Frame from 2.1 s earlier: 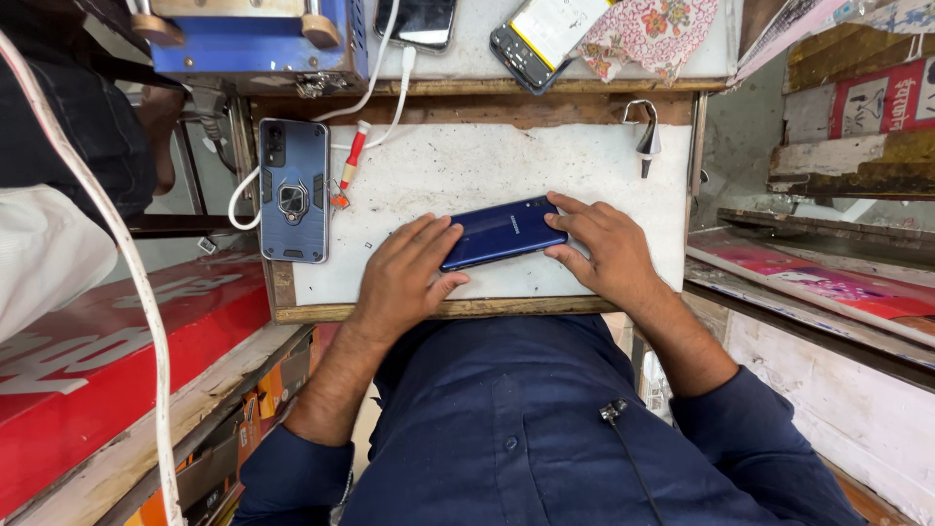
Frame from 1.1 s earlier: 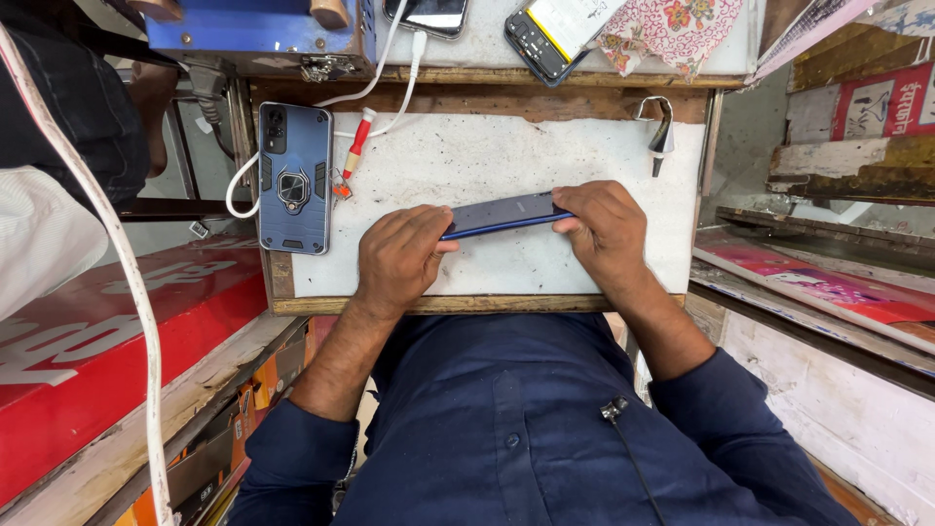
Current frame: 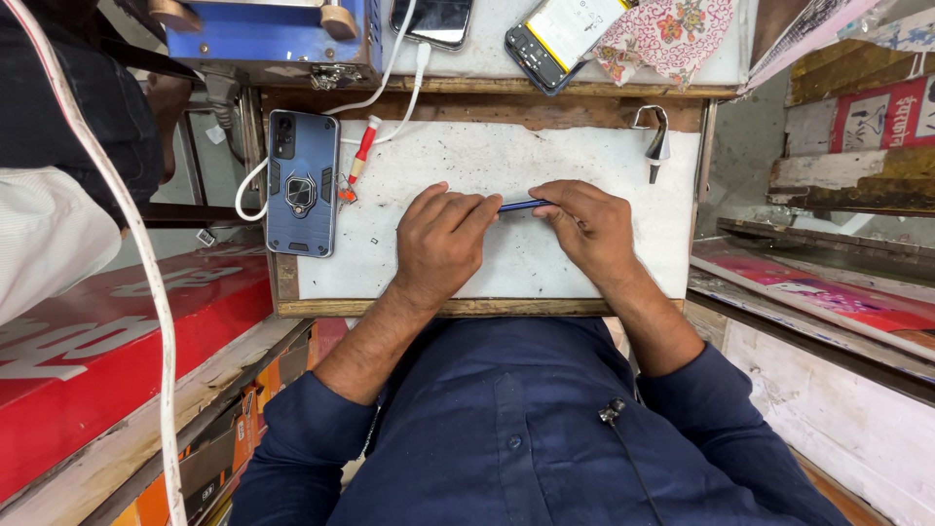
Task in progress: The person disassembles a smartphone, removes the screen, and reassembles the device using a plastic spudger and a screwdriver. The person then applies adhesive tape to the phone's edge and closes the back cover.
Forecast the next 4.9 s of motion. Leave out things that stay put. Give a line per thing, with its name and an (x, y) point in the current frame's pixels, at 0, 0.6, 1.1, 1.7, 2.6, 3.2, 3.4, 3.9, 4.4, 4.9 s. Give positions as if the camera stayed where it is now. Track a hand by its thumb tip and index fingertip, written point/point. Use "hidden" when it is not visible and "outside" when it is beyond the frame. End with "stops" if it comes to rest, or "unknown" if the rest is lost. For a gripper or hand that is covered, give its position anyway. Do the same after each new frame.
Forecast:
blue Samsung smartphone: (514, 206) (517, 204) (517, 204) (507, 233) (504, 234) (497, 237) (498, 240) (498, 231) (502, 245) (494, 237)
left hand: (496, 213)/(496, 199) (505, 211)/(503, 195) (511, 211)/(501, 197) (494, 262)/(490, 224) (495, 246)/(484, 232) (473, 254)/(462, 231) (463, 255)/(453, 241) (450, 247)/(448, 226) (439, 235)/(448, 233) (448, 241)/(467, 244)
right hand: (535, 208)/(533, 190) (525, 211)/(518, 184) (545, 203)/(539, 187) (569, 223)/(571, 179) (531, 235)/(529, 223) (533, 240)/(530, 225) (538, 245)/(532, 227) (552, 228)/(540, 214) (566, 214)/(541, 214) (560, 205)/(541, 230)

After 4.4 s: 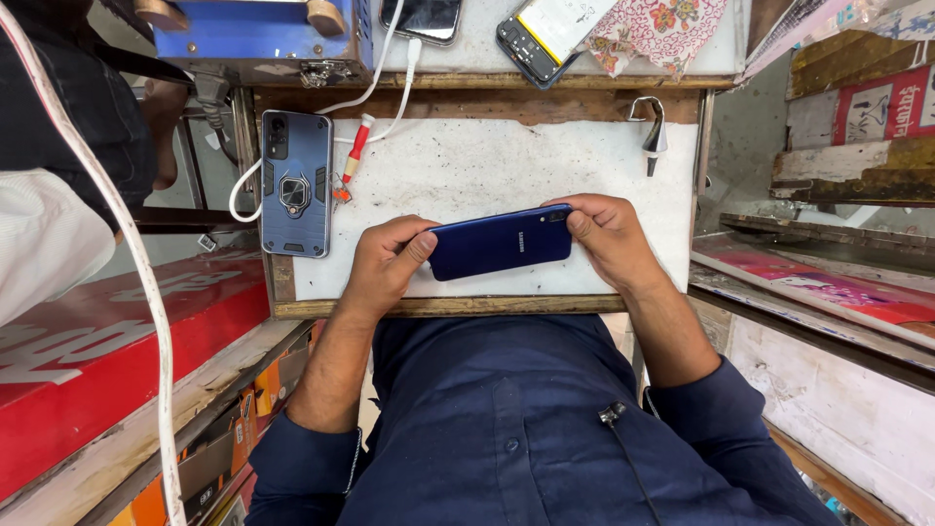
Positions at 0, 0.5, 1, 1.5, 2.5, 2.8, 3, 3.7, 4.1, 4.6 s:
blue Samsung smartphone: (500, 243) (492, 235) (485, 224) (479, 215) (475, 202) (477, 204) (476, 204) (479, 204) (490, 222) (485, 219)
opened phone with white and yellow battery: (552, 29) (552, 29) (547, 29) outside outside stops
pink floral cloth: (657, 29) (657, 29) outside hidden hidden hidden hidden hidden hidden hidden
left hand: (436, 234)/(445, 231) (445, 239)/(465, 243) (446, 225)/(464, 232) (438, 219)/(460, 224) (414, 201)/(457, 216) (414, 205)/(458, 220) (415, 204)/(438, 181) (413, 199)/(450, 181) (447, 245)/(449, 231) (436, 204)/(445, 233)
right hand: (564, 210)/(539, 211) (557, 201)/(540, 228) (534, 86)/(547, 7) (645, 20)/outside (535, 195)/(523, 161) (535, 200)/(531, 156) (536, 205)/(526, 167) (538, 202)/(529, 176) (535, 207)/(538, 202) (520, 248)/(522, 170)

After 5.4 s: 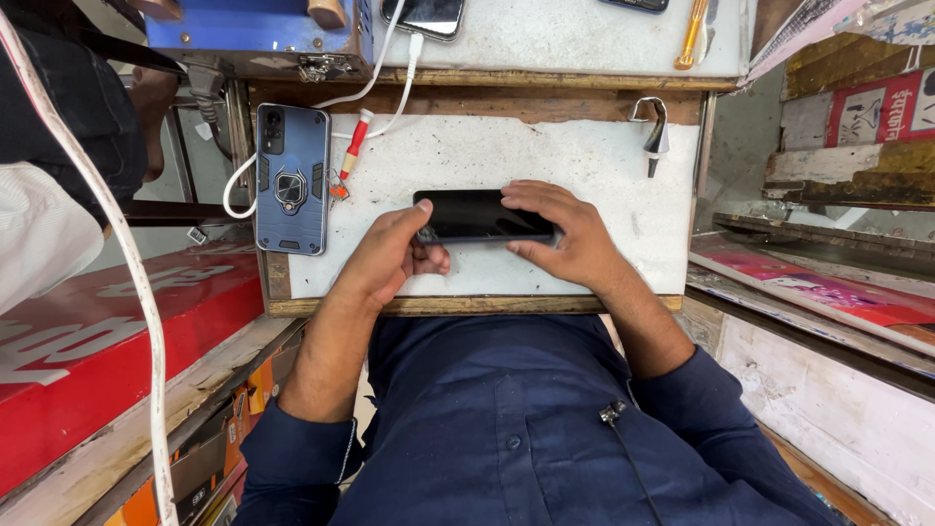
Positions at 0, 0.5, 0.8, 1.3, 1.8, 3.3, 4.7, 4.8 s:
blue Samsung smartphone: (484, 216) (488, 231) (494, 223) (478, 237) (474, 240) (523, 233) (534, 244) (533, 243)
cracked black phone screen: (481, 213) (486, 230) (492, 223) hidden hidden (511, 234) (525, 243) (524, 242)
left hand: (428, 200)/(449, 228) (466, 246)/(469, 243) (477, 256)/(467, 225) (498, 290)/(480, 186) (483, 288)/(473, 192) (506, 275)/(480, 197) stops
right hand: (508, 250)/(504, 204) (502, 260)/(493, 199) (506, 258)/(509, 186) (487, 289)/(489, 192) (483, 287)/(490, 198) (528, 287)/(527, 184) (548, 297)/(540, 207) (549, 297)/(541, 206)

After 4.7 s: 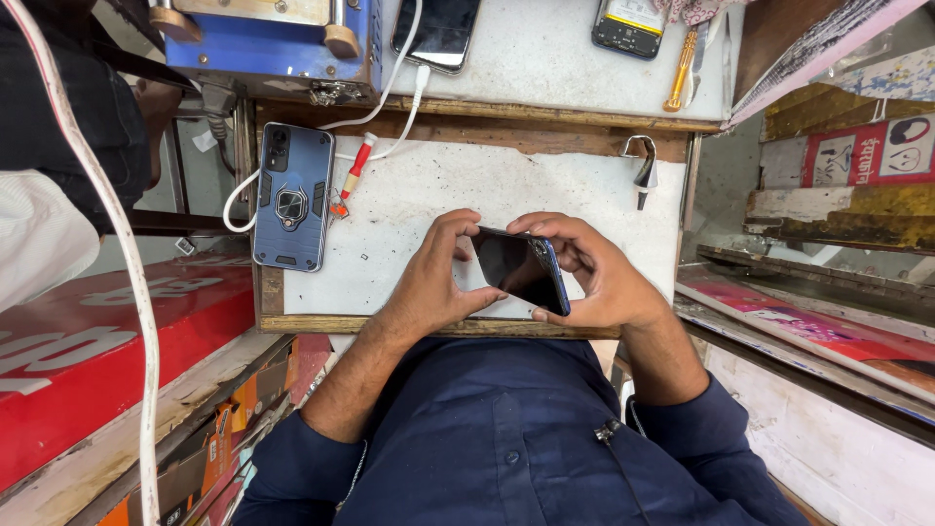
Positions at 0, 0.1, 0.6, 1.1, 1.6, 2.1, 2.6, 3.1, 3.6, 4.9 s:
blue Samsung smartphone: (526, 269) (525, 267) (530, 258) (521, 280) (537, 268) (560, 267) (564, 269) (544, 271) (549, 250) (530, 251)
cracked black phone screen: (517, 267) (516, 266) (522, 258) (530, 263) (538, 268) (547, 273) (560, 283) (531, 280) (535, 258) (495, 259)
left hand: (501, 298)/(476, 222) (501, 299)/(476, 222) (501, 296)/(483, 211) (522, 295)/(509, 211) (536, 295)/(519, 212) (539, 308)/(511, 214) (527, 283)/(520, 237) (512, 287)/(502, 266) (516, 274)/(514, 253) (509, 252)/(500, 224)
right hand: (539, 321)/(534, 233) (540, 321)/(534, 232) (548, 310)/(548, 219) (536, 318)/(515, 230) (544, 312)/(526, 219) (576, 321)/(546, 215) (585, 316)/(540, 228) (577, 311)/(526, 245) (575, 289)/(539, 232) (566, 282)/(559, 206)

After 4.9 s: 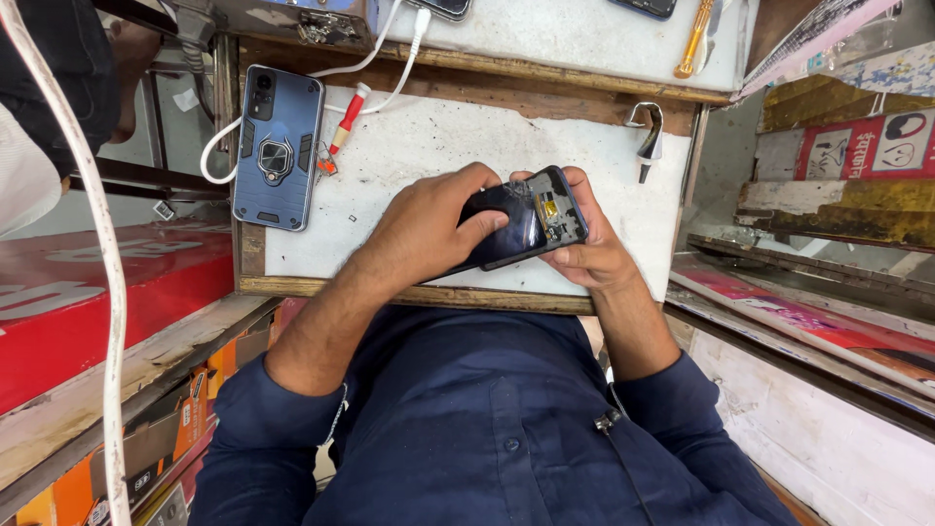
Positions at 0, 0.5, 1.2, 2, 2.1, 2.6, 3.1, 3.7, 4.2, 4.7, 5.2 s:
blue Samsung smartphone: (526, 222) (538, 219) (519, 223) (471, 204) (468, 204) (454, 206) stops
cracked black phone screen: (489, 228) (522, 225) (504, 222) (452, 207) (448, 207) (436, 208) stops
small SIM card tray: hidden hidden hidden hidden hidden (585, 234) (583, 233) (580, 233) (586, 229) (494, 263) (487, 257)
left hand: (504, 222)/(496, 193) (533, 229)/(525, 193) (472, 279)/(491, 217) (427, 253)/(438, 202) (421, 254)/(432, 201) (345, 177)/(312, 135) (337, 163)/(315, 146) (353, 174)/(350, 161) (412, 230)/(414, 211) (480, 286)/(481, 267) (475, 270)/(476, 261)
right hand: (561, 255)/(558, 176) (568, 230)/(582, 183) (550, 251)/(562, 203) (562, 235)/(577, 182) (564, 230)/(571, 189) (567, 224)/(566, 204) (562, 221)/(559, 205) (561, 216)/(557, 200) (563, 212)/(558, 199) (495, 243)/(489, 246) (495, 234)/(486, 234)

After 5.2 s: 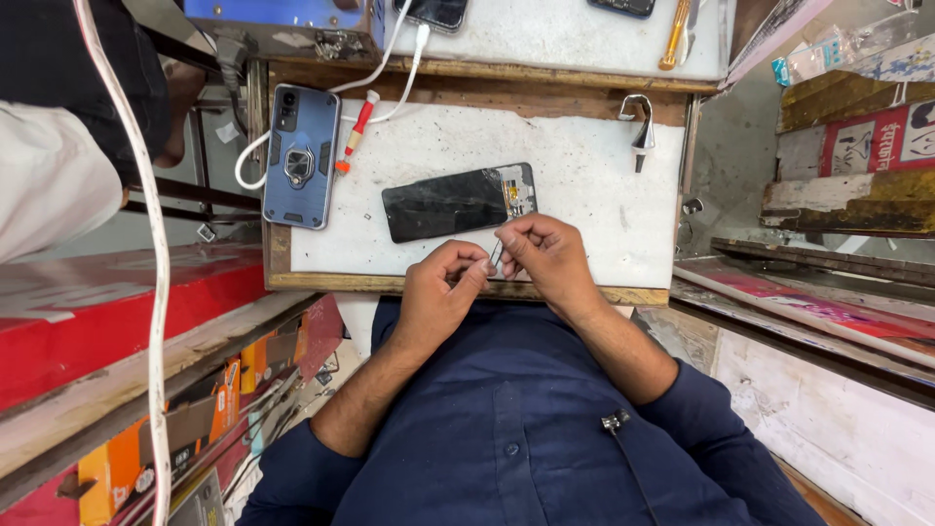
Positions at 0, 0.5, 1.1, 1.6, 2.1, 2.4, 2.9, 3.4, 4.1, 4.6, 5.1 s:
blue Samsung smartphone: (462, 202) (462, 202) (459, 202) (466, 179) (464, 173) stops
cracked black phone screen: (444, 205) (444, 205) (444, 203) (453, 178) (454, 171) stops
small SIM card tray: (497, 253) (491, 255) (452, 229) (426, 243) (437, 232) (442, 222) (446, 216) (442, 210) (443, 207) (438, 204) hidden
left hand: (486, 265)/(487, 257) (476, 266)/(478, 254) (439, 237)/(440, 221) (427, 250)/(419, 233) (438, 232)/(435, 222) (445, 212)/(447, 212) (447, 204)/(450, 209) (443, 205)/(441, 207) (454, 206)/(441, 195) (444, 200)/(442, 201) (447, 193)/(441, 202)
right hand: (503, 230)/(495, 231) (504, 240)/(500, 240) (488, 250)/(465, 185) (486, 222)/(485, 151) (487, 217)/(490, 140) (487, 215)/(494, 142) (486, 214)/(498, 143) (486, 213)/(497, 147) stops

